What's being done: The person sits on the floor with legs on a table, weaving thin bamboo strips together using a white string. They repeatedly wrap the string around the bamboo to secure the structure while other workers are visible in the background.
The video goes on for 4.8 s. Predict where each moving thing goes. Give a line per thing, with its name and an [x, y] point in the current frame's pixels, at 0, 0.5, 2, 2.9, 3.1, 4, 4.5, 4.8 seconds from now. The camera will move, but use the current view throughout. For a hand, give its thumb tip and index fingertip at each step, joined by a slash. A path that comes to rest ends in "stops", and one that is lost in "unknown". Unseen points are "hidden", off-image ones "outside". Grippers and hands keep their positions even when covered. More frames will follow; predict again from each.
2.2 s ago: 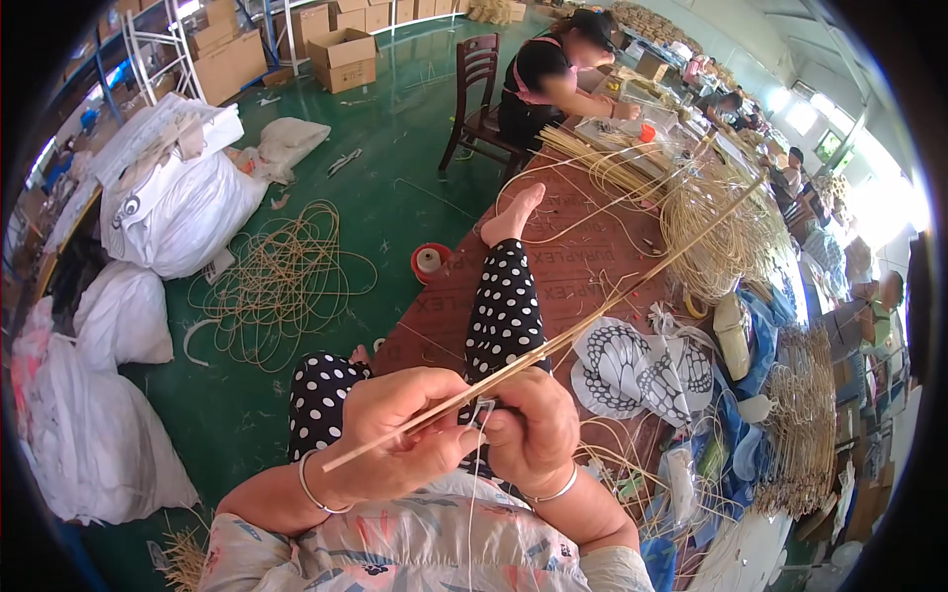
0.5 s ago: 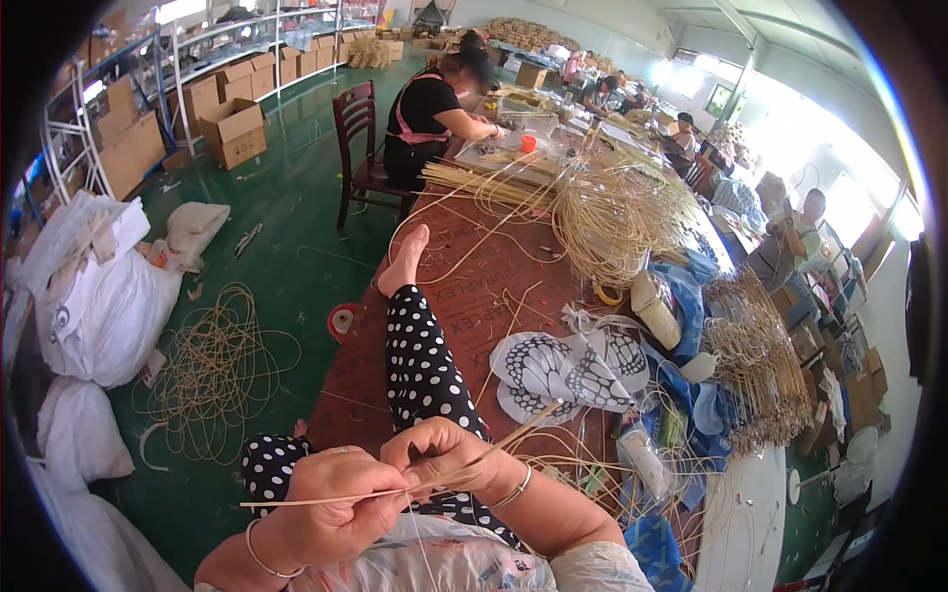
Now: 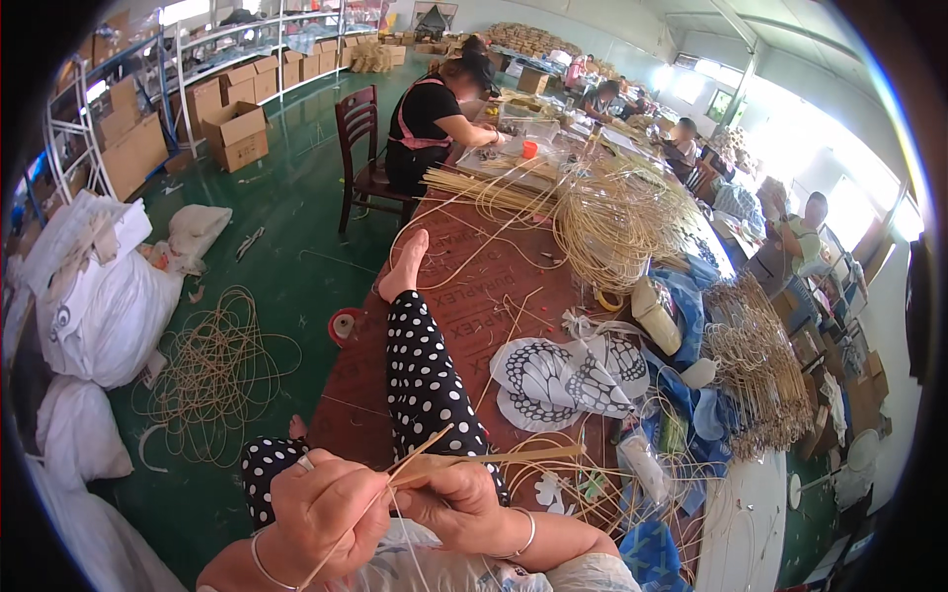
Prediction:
bent bamboo strip frame: [393, 480] [396, 495] [399, 542] [373, 493] [385, 552] [380, 551] [369, 475] [373, 452]
black thread snips: hidden [516, 530] hidden [463, 537] hidden hidden [415, 499] [433, 527]
white string: [409, 542] [417, 505] [439, 570] [410, 507] [436, 570] [423, 568] [402, 539] [405, 532]
left hand: [382, 488]/[382, 476] [377, 503]/[384, 498] [392, 549]/[383, 524] [358, 498]/[357, 489] [375, 551]/[368, 538] [376, 549]/[365, 536] [367, 487]/[362, 474] [365, 465]/[360, 456]
right hand: [392, 504]/[382, 491] [490, 552]/[465, 514] outside [478, 566]/[435, 588] outside outside [382, 483]/[380, 474] [388, 501]/[391, 485]

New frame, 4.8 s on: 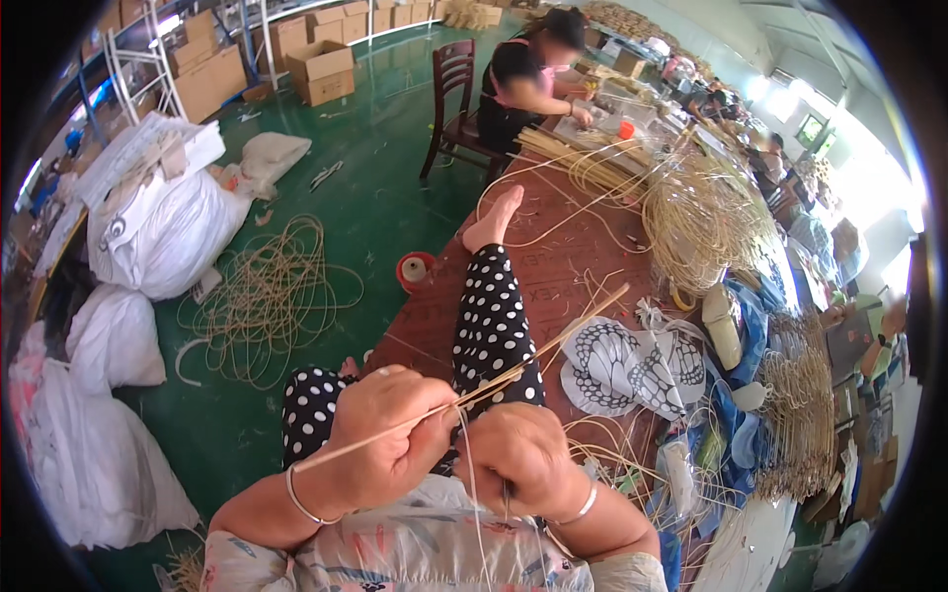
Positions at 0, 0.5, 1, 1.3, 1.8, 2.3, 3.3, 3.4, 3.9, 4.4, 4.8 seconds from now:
bent bamboo strip frame: [462, 403] [474, 432] [470, 405] [434, 376] [297, 329] [297, 319] [209, 369] [208, 409] [188, 512] [256, 586] [241, 574]
bent bamboo strip frame: [587, 308] [587, 308] [587, 308] [587, 308] [587, 315] [580, 317] [541, 298] [534, 295] [489, 274] [356, 248] [342, 268]
black thread snips: [507, 494] [492, 437] [535, 410] hidden hidden hidden hidden hidden hidden hidden hidden
white string: [476, 496] [474, 523] [464, 511] [514, 456] [490, 440] [487, 442] hidden hidden hidden hidden hidden
left hand: [449, 416]/[448, 405] [477, 470]/[471, 435] [459, 429]/[465, 399] [375, 438]/[373, 430] [290, 418]/[294, 427] [298, 406]/[301, 414] [236, 433]/[240, 435] [225, 451]/[230, 454] [212, 540]/[219, 543] outside outside
right hand: [463, 458]/[476, 442] [503, 436]/[518, 410] [495, 414]/[504, 391] [502, 364]/[506, 365] [537, 363]/[546, 370] [536, 376]/[540, 378] [637, 350]/[634, 346] [652, 337]/[655, 331] [483, 298]/[484, 295] [380, 309]/[379, 308] [366, 317]/[367, 316]

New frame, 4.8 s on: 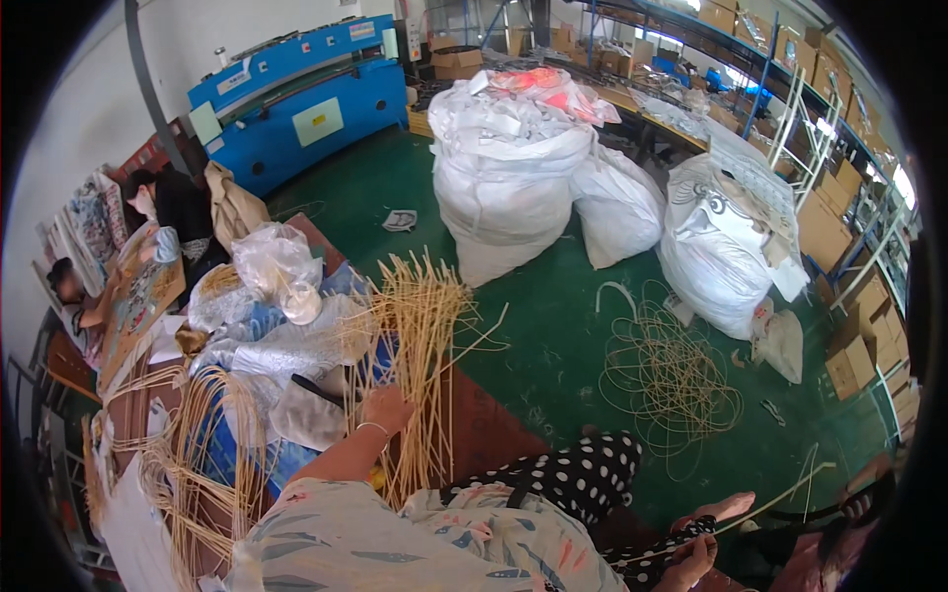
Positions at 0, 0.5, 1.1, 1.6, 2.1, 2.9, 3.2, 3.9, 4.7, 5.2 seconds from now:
bent bamboo strip frame: [748, 517] [698, 444] [685, 430] [697, 435] [692, 432] [688, 334] [717, 332] [812, 396] [748, 539] [736, 554]
left hand: [407, 402]/[394, 393] [373, 387]/[358, 371] [370, 396]/[354, 381] [397, 440]/[382, 427] [364, 420]/[348, 420] [525, 370]/[519, 342] [720, 339]/[727, 314] [782, 400]/[791, 388] [737, 540]/[730, 537] outside
right hand: [704, 534]/[703, 533] [671, 473]/[671, 474] [655, 469]/[656, 471] [671, 474]/[671, 473] [673, 477]/[672, 474] [642, 463]/[645, 458] [629, 483]/[635, 476] [621, 493]/[629, 484] [737, 565]/[751, 536] outside

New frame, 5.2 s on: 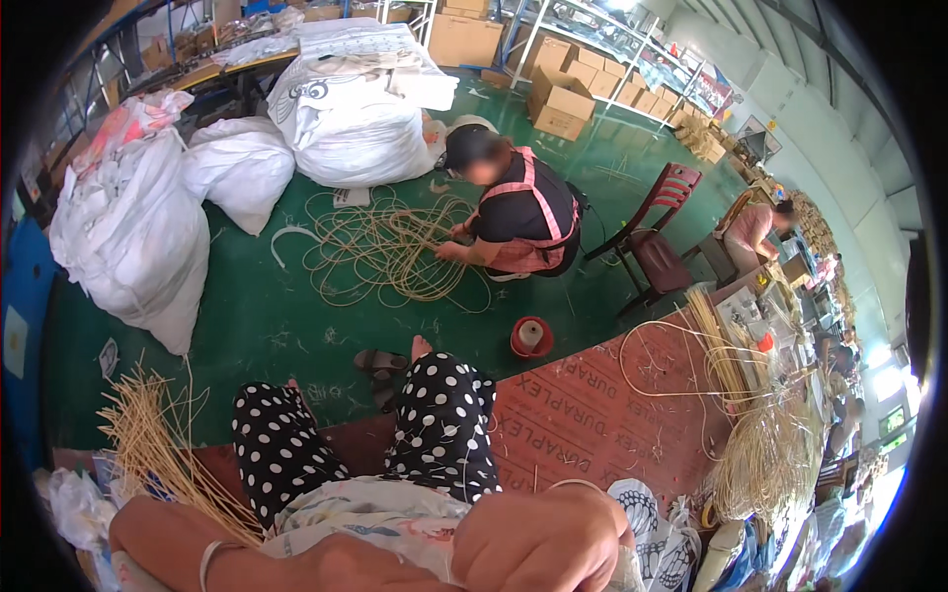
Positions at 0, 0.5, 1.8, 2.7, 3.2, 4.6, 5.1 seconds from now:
bent bamboo strip frame: [462, 464] [462, 495] [437, 500] [329, 446] [348, 378] [430, 551] [394, 413]
black thread snips: [495, 442] [485, 451] hidden hidden [412, 403] hidden hidden
white string: hidden [468, 566] [444, 571] [339, 467] [358, 502] [447, 589] [414, 532]
left hand: outside [439, 514]/[441, 499] [418, 511]/[422, 498] [292, 472]/[291, 456] [326, 390]/[334, 381] [402, 547]/[411, 538] [382, 418]/[385, 412]
right hand: outside [427, 490]/[433, 475] [423, 509]/[420, 489] outside [439, 456]/[417, 420] outside [389, 427]/[388, 420]

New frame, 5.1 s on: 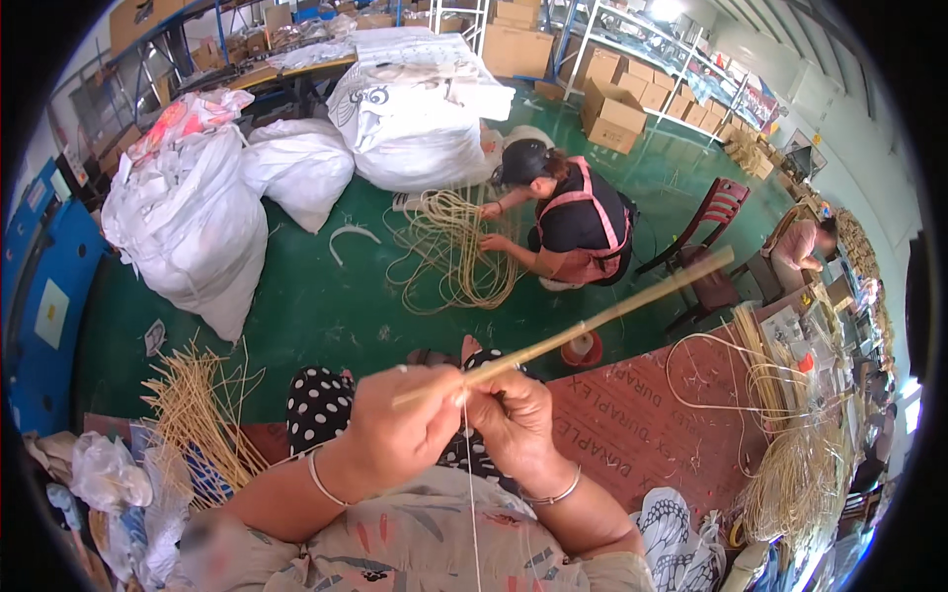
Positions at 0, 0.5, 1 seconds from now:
bent bamboo strip frame: [467, 382] [491, 507] [459, 388]
white string: [472, 496] [530, 540] [468, 499]
left hand: [455, 386]/[459, 380] [464, 494]/[474, 484] [452, 390]/[458, 379]
right hand: [457, 398]/[458, 391] [529, 591]/[522, 565] [455, 403]/[458, 393]

